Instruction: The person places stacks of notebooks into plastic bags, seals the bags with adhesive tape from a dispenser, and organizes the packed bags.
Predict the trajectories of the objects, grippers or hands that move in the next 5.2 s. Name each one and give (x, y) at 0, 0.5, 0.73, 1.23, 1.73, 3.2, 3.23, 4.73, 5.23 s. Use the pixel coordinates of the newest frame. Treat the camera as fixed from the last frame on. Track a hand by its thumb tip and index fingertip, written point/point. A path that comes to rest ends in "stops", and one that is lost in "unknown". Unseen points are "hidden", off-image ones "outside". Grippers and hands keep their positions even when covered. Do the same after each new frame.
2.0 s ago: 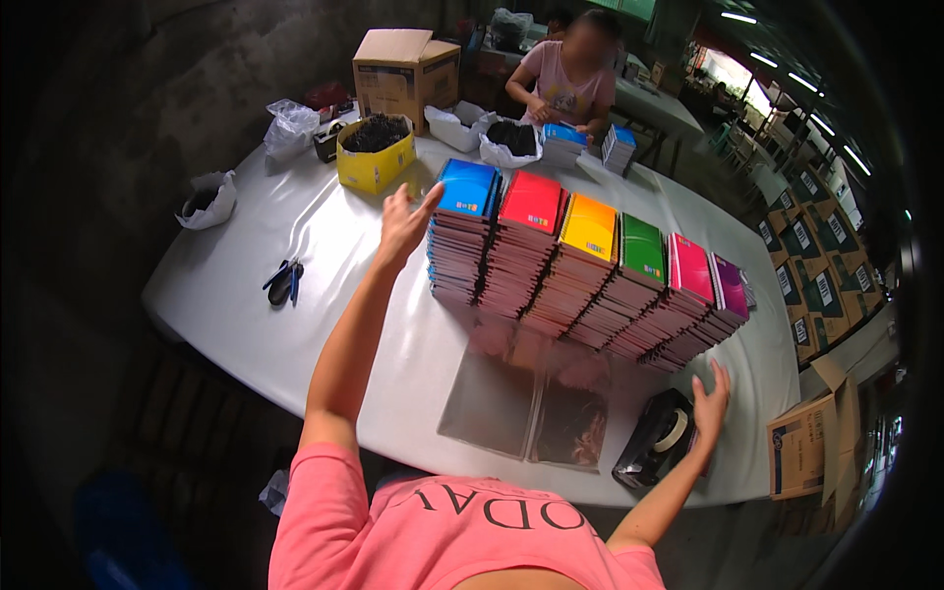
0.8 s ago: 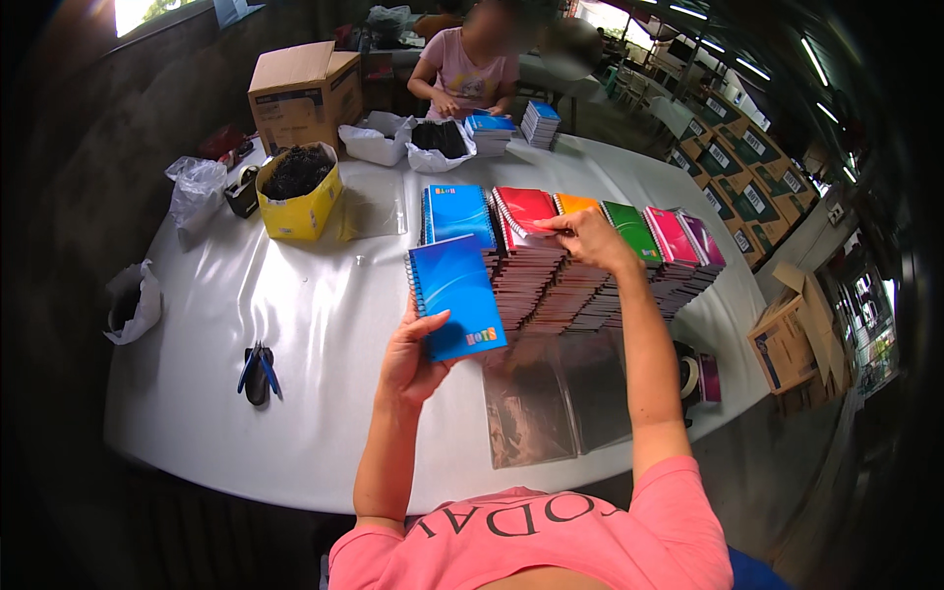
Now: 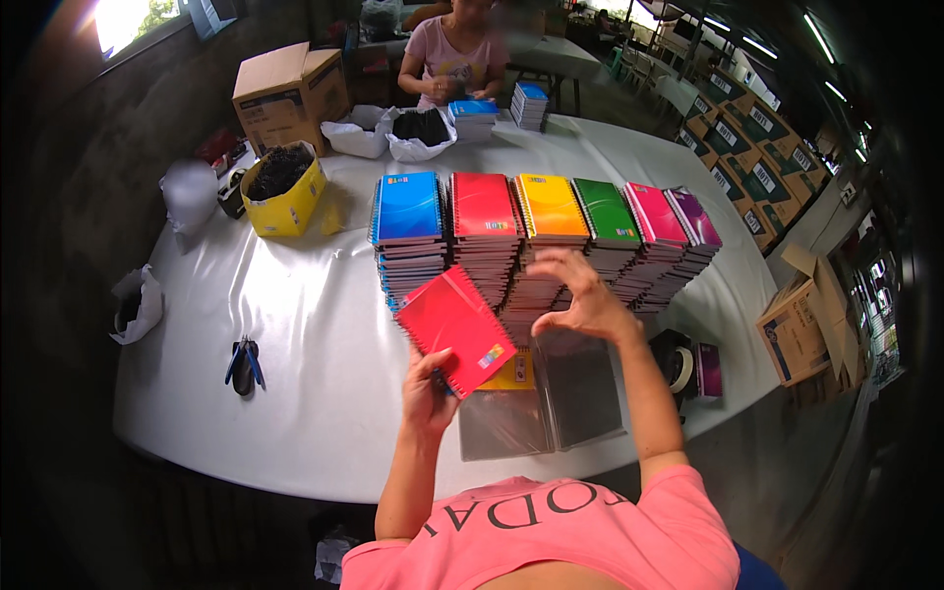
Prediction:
red spiral notebooks: (456, 330) (426, 378) (433, 380) (439, 366) (453, 369) (467, 378) (466, 376) (459, 322) (453, 314)
yellow spiral notebooks: (510, 373) (496, 363) (520, 321) (528, 202) (525, 209) (542, 199) (541, 198) (507, 367) (505, 356)
green spiral notebooks: (606, 211) (606, 211) (606, 211) (606, 211) (606, 211) (606, 211) (606, 211) (603, 221) (601, 233)
left hand: (445, 354)/(428, 315) (419, 407)/(408, 364) (424, 408)/(416, 368) (428, 394)/(421, 353) (439, 396)/(433, 354) (448, 403)/(445, 357) (449, 402)/(446, 356) (487, 391)/(500, 357) (497, 369)/(498, 340)
right hand: (533, 336)/(528, 273) (507, 380)/(493, 358) (568, 298)/(560, 264) (577, 203)/(567, 192) (565, 244)/(550, 210) (554, 219)/(547, 196) (554, 215)/(549, 193) (618, 262)/(599, 209) (615, 244)/(606, 217)

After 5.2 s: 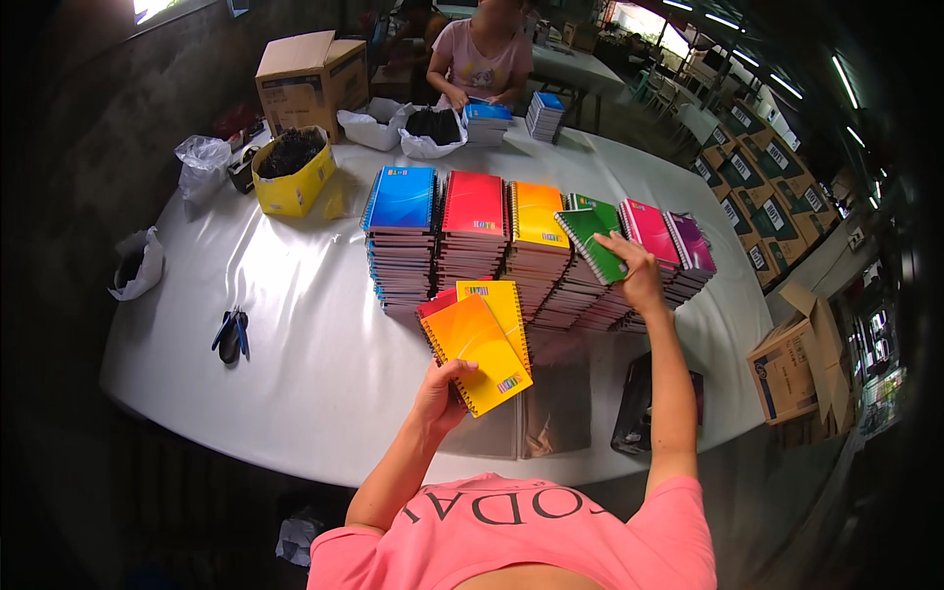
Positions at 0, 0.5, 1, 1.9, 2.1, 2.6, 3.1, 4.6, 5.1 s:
red spiral notebooks: (437, 304) (443, 299) (482, 305) (477, 307) (477, 309) (482, 301) hidden hidden hidden
yellow spiral notebooks: (479, 350) (475, 357) (469, 330) (468, 336) (468, 337) (466, 328) hidden hidden hidden
green spiral notebooks: (594, 243) (515, 329) (524, 353) (524, 361) (525, 362) (518, 358) (509, 436) (469, 475) hidden
pink spiral notebooks: (651, 232) (651, 232) (655, 233) (646, 237) (651, 239) (670, 237) (549, 394) (510, 480) hidden
purple spiral notebooks: (690, 242) (690, 242) (690, 242) (690, 242) (690, 242) (690, 242) (690, 242) (506, 406) hidden
left hand: (473, 363)/(478, 335) (442, 351)/(483, 332) (491, 364)/(513, 341) (501, 369)/(517, 348) (499, 370)/(515, 349) (491, 355)/(518, 341) (506, 398)/(542, 390) (470, 412)/(514, 392) (471, 377)/(462, 380)
right hand: (608, 256)/(602, 229) (534, 371)/(532, 326) (652, 279)/(657, 228) (646, 278)/(640, 236) (641, 272)/(640, 243) (688, 261)/(701, 244) (593, 380)/(598, 391) (530, 428)/(515, 436) (506, 433)/(527, 388)

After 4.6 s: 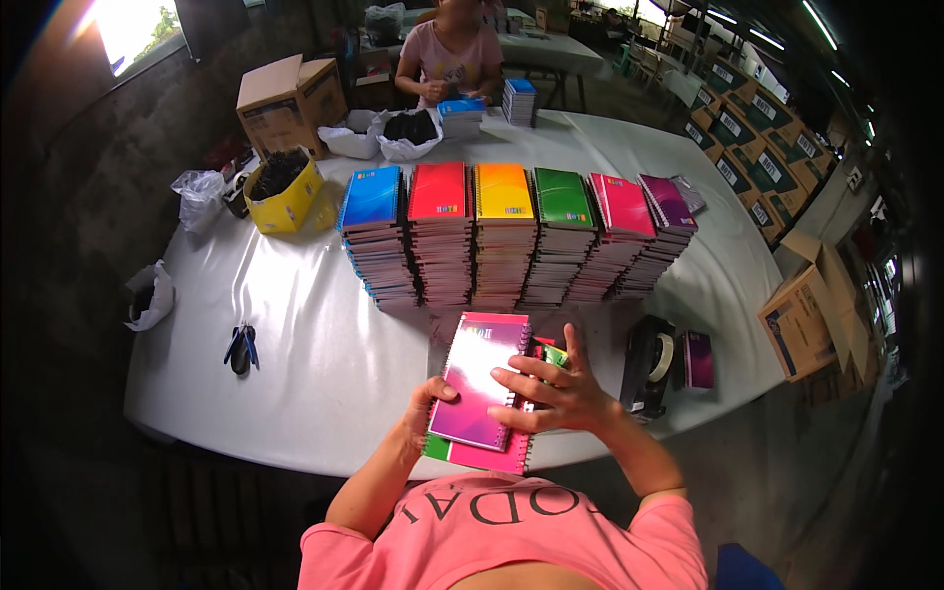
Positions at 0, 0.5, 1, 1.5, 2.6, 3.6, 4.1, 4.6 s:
bundle of assorted spiral notebooks: hidden (502, 389) (494, 399) (496, 390) (500, 383) (521, 368) (529, 377) (517, 361)
clear plastic wrapping bag: (538, 333) (538, 333) (538, 333) (538, 333) (538, 333) (538, 333) (484, 375) (472, 383)
left hand: (449, 391)/(498, 370) (459, 362)/(457, 367) (500, 426)/(456, 355) (512, 415)/(473, 361) (497, 411)/(468, 399) (477, 384)/(437, 353) (473, 394)/(462, 348) (464, 400)/(452, 343)
right hand: (512, 403)/(493, 410) (501, 414)/(516, 367) (495, 422)/(511, 358) (490, 413)/(505, 372) (490, 409)/(510, 369) (509, 380)/(511, 364) (522, 378)/(525, 370) (512, 365)/(511, 358)

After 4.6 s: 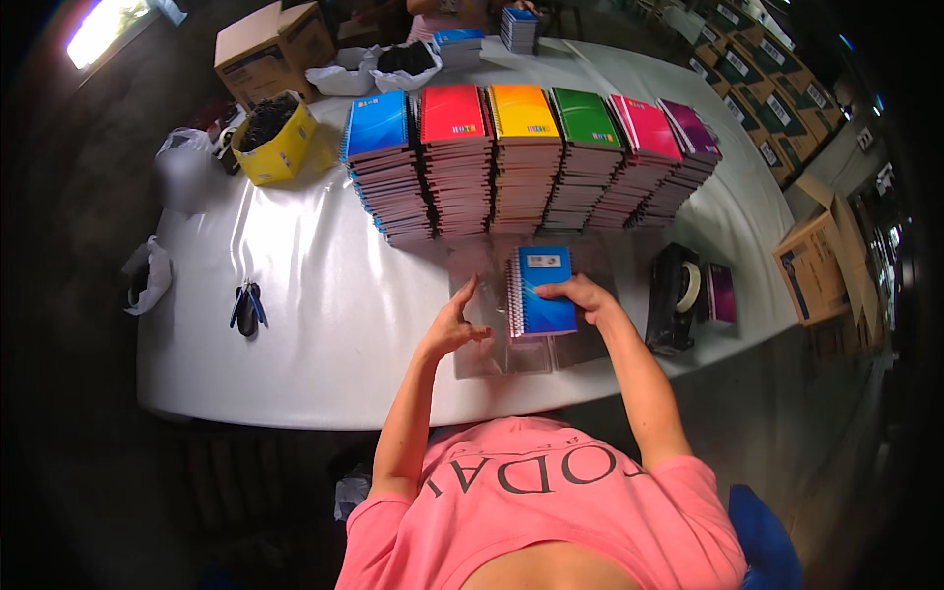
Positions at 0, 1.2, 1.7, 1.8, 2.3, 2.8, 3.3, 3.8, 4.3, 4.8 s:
blue spiral notebooks: (543, 291) (536, 293) (533, 299) (529, 299) (529, 306) (533, 304) (533, 301) (526, 286) (526, 304) (531, 309)
bundle of assorted spiral notebooks: (543, 291) (536, 293) (533, 299) (529, 299) (529, 306) (533, 304) (533, 301) (526, 286) (526, 304) (531, 309)
clear plastic wrapping bag: (509, 314) (527, 310) (526, 314) (520, 313) (524, 317) (531, 323) (533, 318) (530, 317) (529, 314) (537, 315)
left hand: (490, 334)/(473, 275) (534, 341)/(518, 260) (523, 291)/(500, 253) (508, 268)/(488, 233) (516, 311)/(523, 290) (520, 333)/(525, 292) (525, 324)/(544, 276) (542, 315)/(570, 287) (510, 317)/(534, 275) (522, 332)/(538, 295)
right hand: (539, 294)/(535, 288) (529, 301)/(538, 286) (529, 291)/(562, 265) (526, 293)/(556, 266) (526, 306)/(558, 278) (573, 336)/(597, 304) (585, 308)/(586, 305) (553, 334)/(551, 309) (539, 262)/(542, 232) (547, 306)/(513, 274)

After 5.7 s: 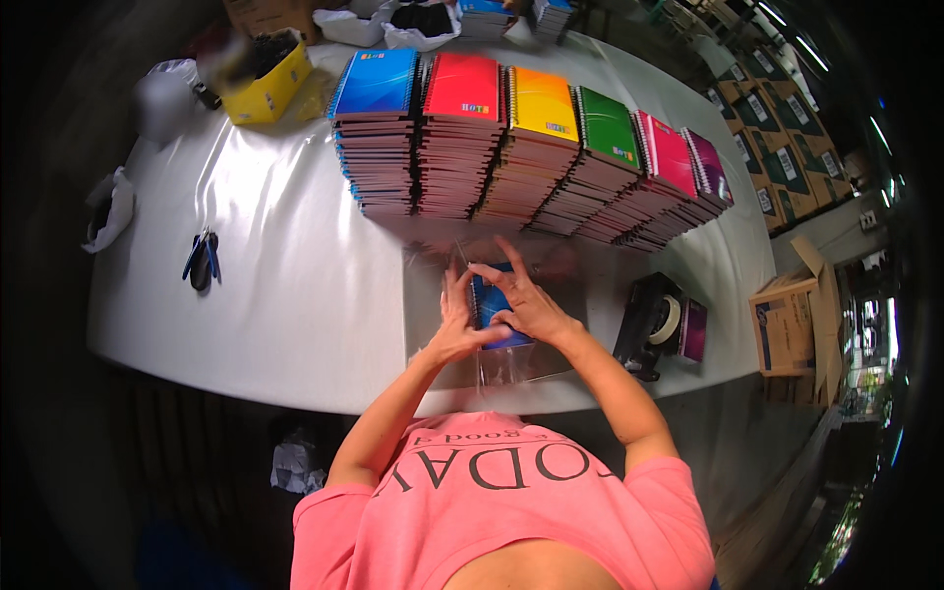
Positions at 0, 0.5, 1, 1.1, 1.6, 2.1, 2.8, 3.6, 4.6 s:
bundle of assorted spiral notebooks: (499, 307) (502, 303) (502, 303) (502, 303) (498, 305) (503, 315) (499, 322) stops
left hand: (506, 326)/(487, 276) (489, 319)/(485, 277) (489, 316)/(484, 270) (490, 315)/(485, 269) (482, 314)/(480, 270) (491, 317)/(488, 271) (496, 388)/(454, 310) (442, 363)/(492, 332) (428, 371)/(501, 337)
right hand: (498, 316)/(477, 270) (496, 373)/(486, 314) (659, 357)/(650, 364) (653, 350)/(644, 358) (665, 391)/(667, 393) (476, 300)/(505, 237) (484, 350)/(529, 304) (511, 360)/(534, 322) (650, 355)/(643, 359)

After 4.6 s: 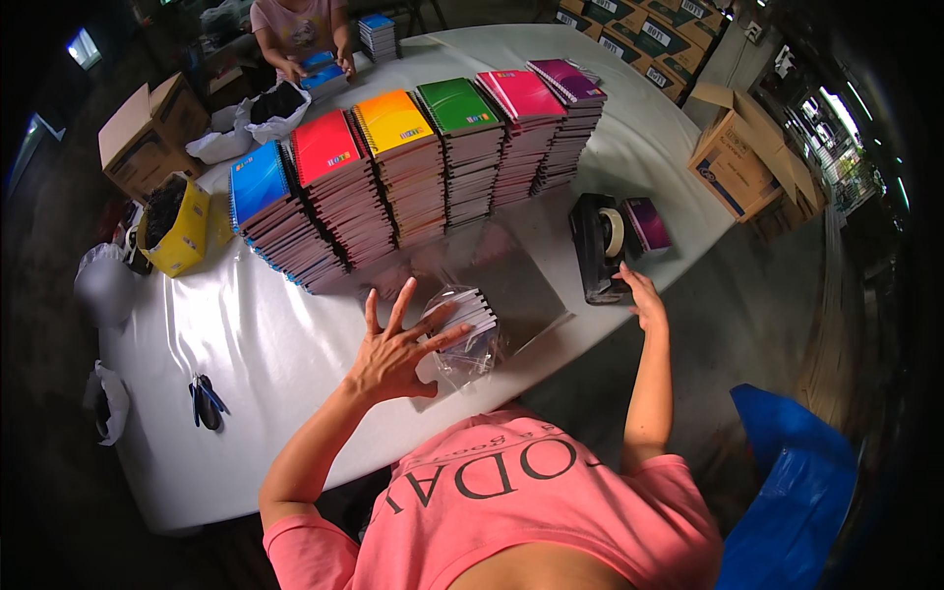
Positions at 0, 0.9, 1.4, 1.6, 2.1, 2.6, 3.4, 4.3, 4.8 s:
left hand: (430, 391)/(470, 328) (424, 395)/(473, 332) (433, 394)/(475, 331) (463, 364)/(466, 332) (447, 315)/(435, 306) (434, 277)/(437, 257) (466, 335)/(417, 262) (457, 353)/(469, 336) (460, 351)/(458, 333)
right hand: (620, 267)/(619, 274) (502, 310)/(486, 258) (481, 316)/(473, 235) (508, 344)/(483, 303) (468, 316)/(472, 278) (461, 315)/(457, 292) (467, 308)/(464, 303) (629, 270)/(621, 274) (620, 295)/(621, 292)

